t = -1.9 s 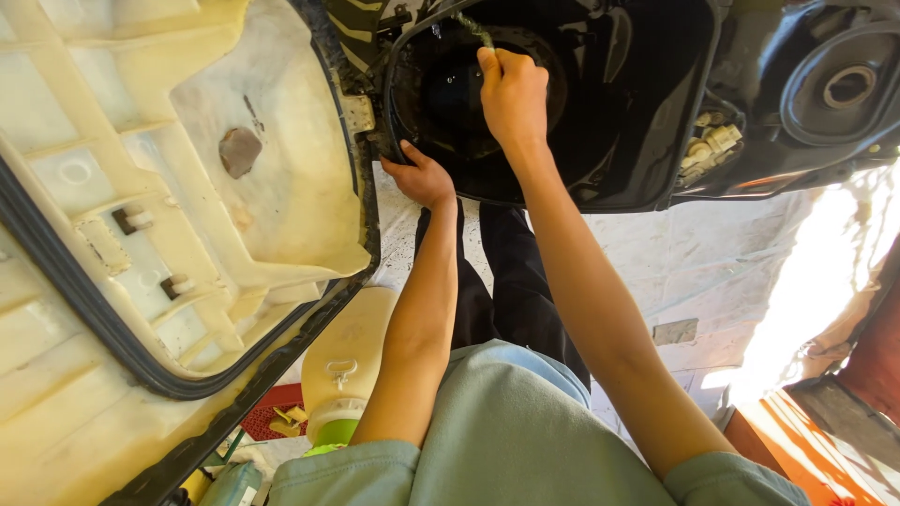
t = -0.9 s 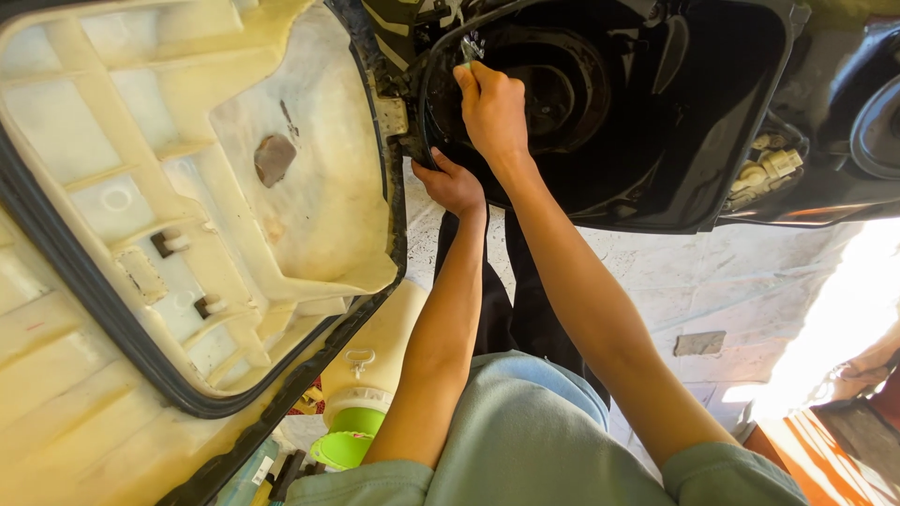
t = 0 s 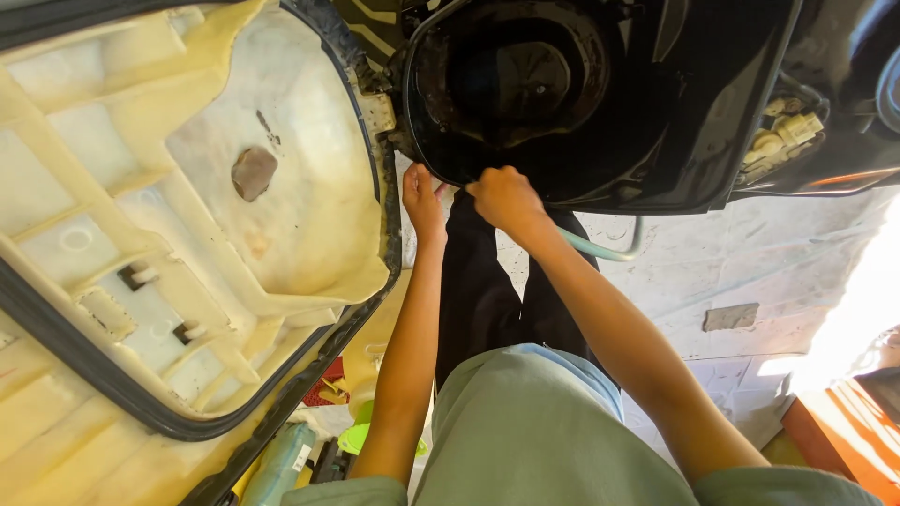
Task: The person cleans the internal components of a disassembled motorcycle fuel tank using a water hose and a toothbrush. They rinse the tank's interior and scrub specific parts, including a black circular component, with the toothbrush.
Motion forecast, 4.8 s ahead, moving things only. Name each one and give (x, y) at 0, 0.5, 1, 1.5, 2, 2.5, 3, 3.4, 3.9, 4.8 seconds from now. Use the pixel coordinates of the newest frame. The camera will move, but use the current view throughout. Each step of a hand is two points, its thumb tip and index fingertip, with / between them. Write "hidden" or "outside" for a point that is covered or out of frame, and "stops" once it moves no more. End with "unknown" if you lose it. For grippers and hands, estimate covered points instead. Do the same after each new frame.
green water hose: (598, 250) (589, 238) (630, 270) (692, 275) (623, 210) (708, 315) (711, 315) (725, 274) (785, 285) (768, 364)
left hand: (419, 167)/(426, 160) (437, 192)/(442, 186) (500, 189)/(485, 173) (595, 204)/(579, 176) (605, 196)/(583, 173) (593, 181)/(568, 167) (597, 174)/(591, 167) (635, 189)/(618, 170) (745, 287)/(722, 280) (778, 283)/(834, 277)
right hand: (477, 191)/(487, 197) (465, 193)/(473, 201) (503, 209)/(514, 218) (598, 212)/(599, 224) (625, 217)/(628, 233) (606, 244)/(614, 258) (609, 238)/(617, 244) (686, 265)/(672, 277) (767, 285)/(734, 292) (894, 279)/(851, 271)

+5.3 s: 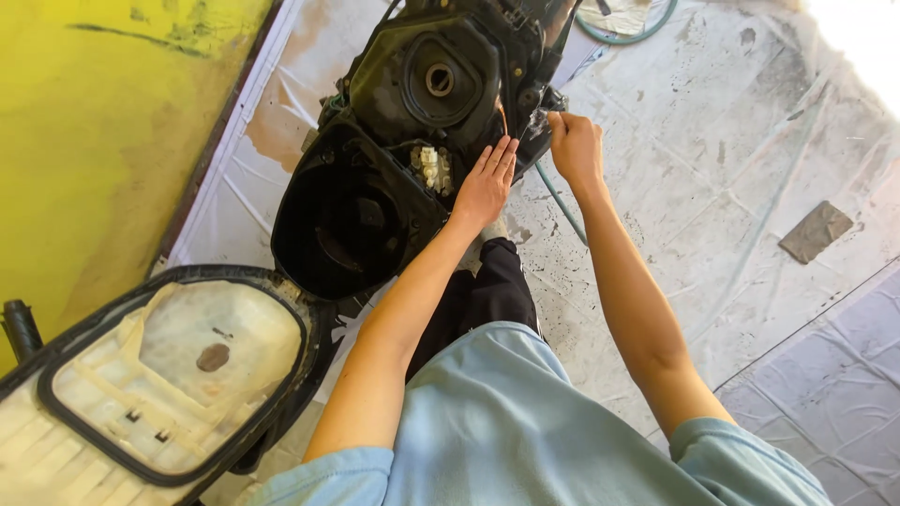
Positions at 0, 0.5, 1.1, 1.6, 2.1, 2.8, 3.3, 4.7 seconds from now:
green water hose: (561, 204) (651, 29) (650, 4) (548, 166) (556, 167) (579, 148) (581, 154) (572, 155)
black round rubber fuel filler tray: (440, 82) (440, 82) (440, 82) (452, 37) (464, 46) (446, 78) stops
left hand: (501, 182)/(513, 151) (499, 164)/(515, 124) (492, 152)/(501, 106) (445, 84)/(429, 86) (454, 70)/(448, 88) (432, 105)/(425, 113) (441, 114)/(439, 112) (450, 110)/(435, 110)
right hand: (553, 114)/(549, 134) (525, 126)/(521, 139) (503, 107)/(504, 120) (501, 94)/(505, 105) (494, 39)/(508, 38) (506, 76)/(518, 93) (505, 89)/(516, 102) (497, 89)/(514, 103)

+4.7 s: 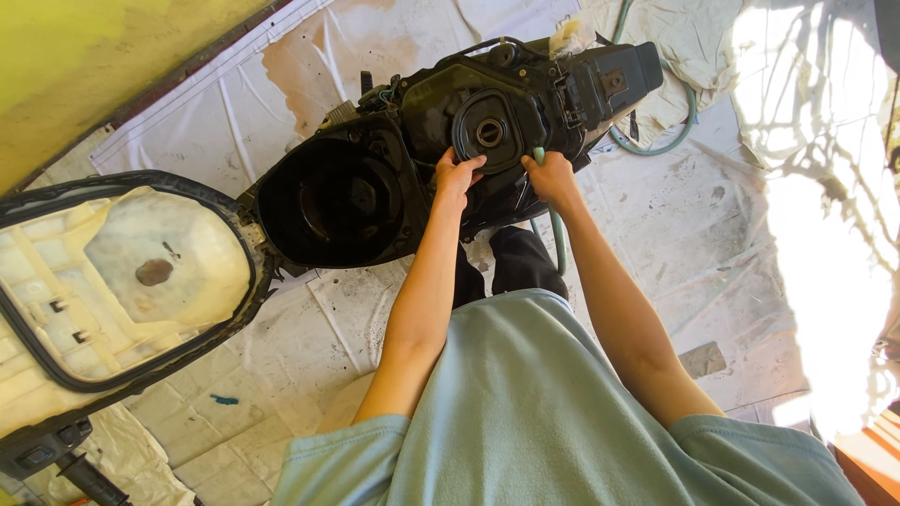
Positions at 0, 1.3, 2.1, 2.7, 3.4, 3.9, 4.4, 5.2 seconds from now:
green water hose: (558, 242) (538, 260) (539, 257) (503, 193) (499, 190) (540, 265) (512, 272) (515, 294)
black round rubber fuel filler tray: (488, 132) (492, 138) (491, 135) (493, 135) (491, 136) (490, 138) (478, 153) (478, 153)
left hand: (484, 157)/(470, 148) (465, 143)/(457, 136) (465, 142)/(459, 134) (465, 141)/(458, 133) (472, 147)/(457, 145) (469, 145)/(456, 147) (441, 147)/(438, 137) (472, 236)/(464, 203)
right hand: (528, 162)/(534, 179) (492, 197)/(503, 209) (494, 195)/(506, 206) (492, 194)/(506, 201) (487, 194)/(501, 202) (493, 198)/(507, 205) (476, 219)/(491, 230) (484, 239)/(498, 250)

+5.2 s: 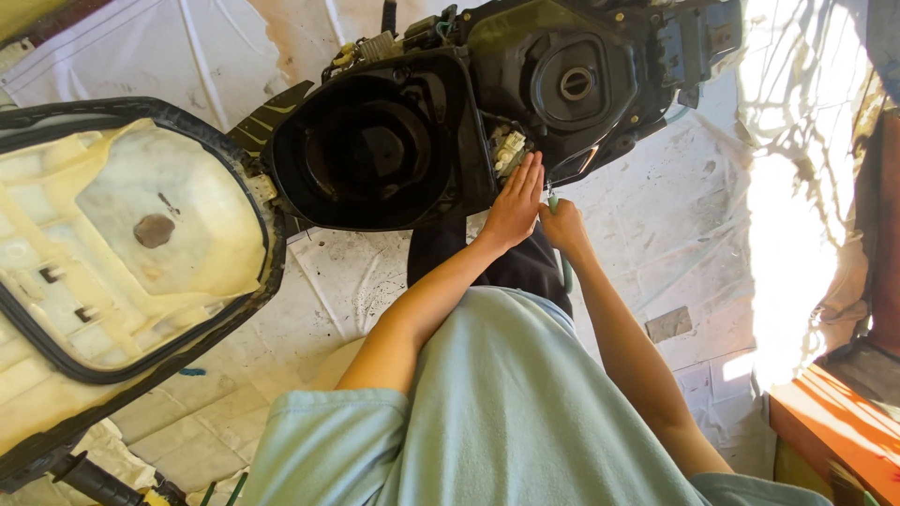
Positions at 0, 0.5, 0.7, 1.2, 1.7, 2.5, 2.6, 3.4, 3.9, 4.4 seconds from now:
green water hose: (565, 267) (483, 204) (521, 241) (531, 242) (511, 213) (482, 210) (501, 217) (725, 165) outside outside
left hand: (537, 201)/(543, 163) (443, 244)/(447, 220) (429, 256)/(424, 225) (422, 235)/(427, 212) (390, 243)/(397, 239) (506, 342)/(499, 337) (528, 350)/(528, 337) (857, 297)/(819, 290) outside (806, 69)/(781, 73)
right hand: (540, 204)/(548, 217) (465, 245)/(479, 242) (447, 242)/(462, 238) (433, 239)/(450, 240) (398, 193)/(412, 205) (461, 270)/(473, 269) (497, 283)/(508, 282) (834, 300)/(825, 283) outside outside

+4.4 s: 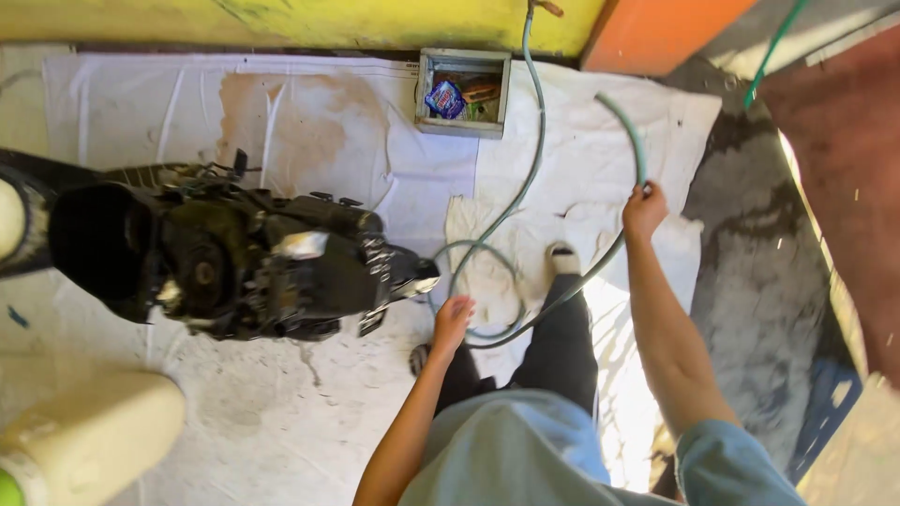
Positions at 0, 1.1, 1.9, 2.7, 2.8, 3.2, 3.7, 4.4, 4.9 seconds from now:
green water hose: (619, 242) (573, 130) stops
black round rubber fuel filler tray: (201, 271) (201, 271) (201, 271) (201, 271) (201, 271) (327, 234) stops
left hand: (472, 300)/(467, 297) (519, 300)/(519, 301) (383, 395)/(392, 386) (264, 322)/(261, 314) (251, 305)/(251, 300) (257, 278)/(255, 281) (250, 272)/(255, 277) (250, 269)/(256, 281) (244, 254)/(238, 241)
right hand: (639, 185)/(646, 179) outside (479, 255)/(466, 246) (278, 244)/(273, 237) (277, 237)/(277, 223) (272, 231)/(275, 222) (248, 234)/(252, 228) (248, 236)/(251, 232) (252, 237)/(256, 226)

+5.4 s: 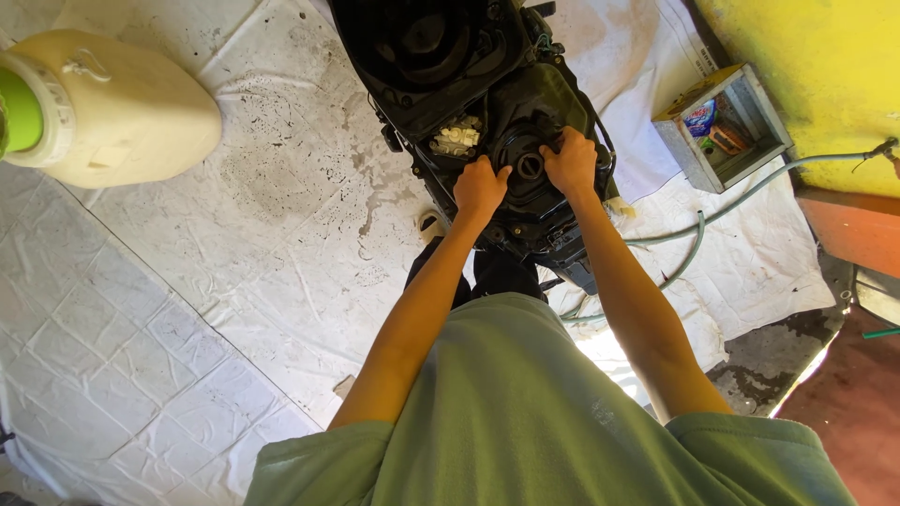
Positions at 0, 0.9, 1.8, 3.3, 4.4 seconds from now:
black round rubber fuel filler tray: (527, 167) (531, 162) (523, 149) (512, 136) (525, 155)
left hand: (505, 169)/(489, 177) (508, 159)/(490, 176) (498, 177)/(501, 186) (473, 156)/(471, 157) (499, 175)/(479, 176)
right hand: (543, 148)/(557, 146) (540, 152)/(553, 145) (517, 144)/(510, 118) (538, 116)/(542, 115) (541, 149)/(545, 119)

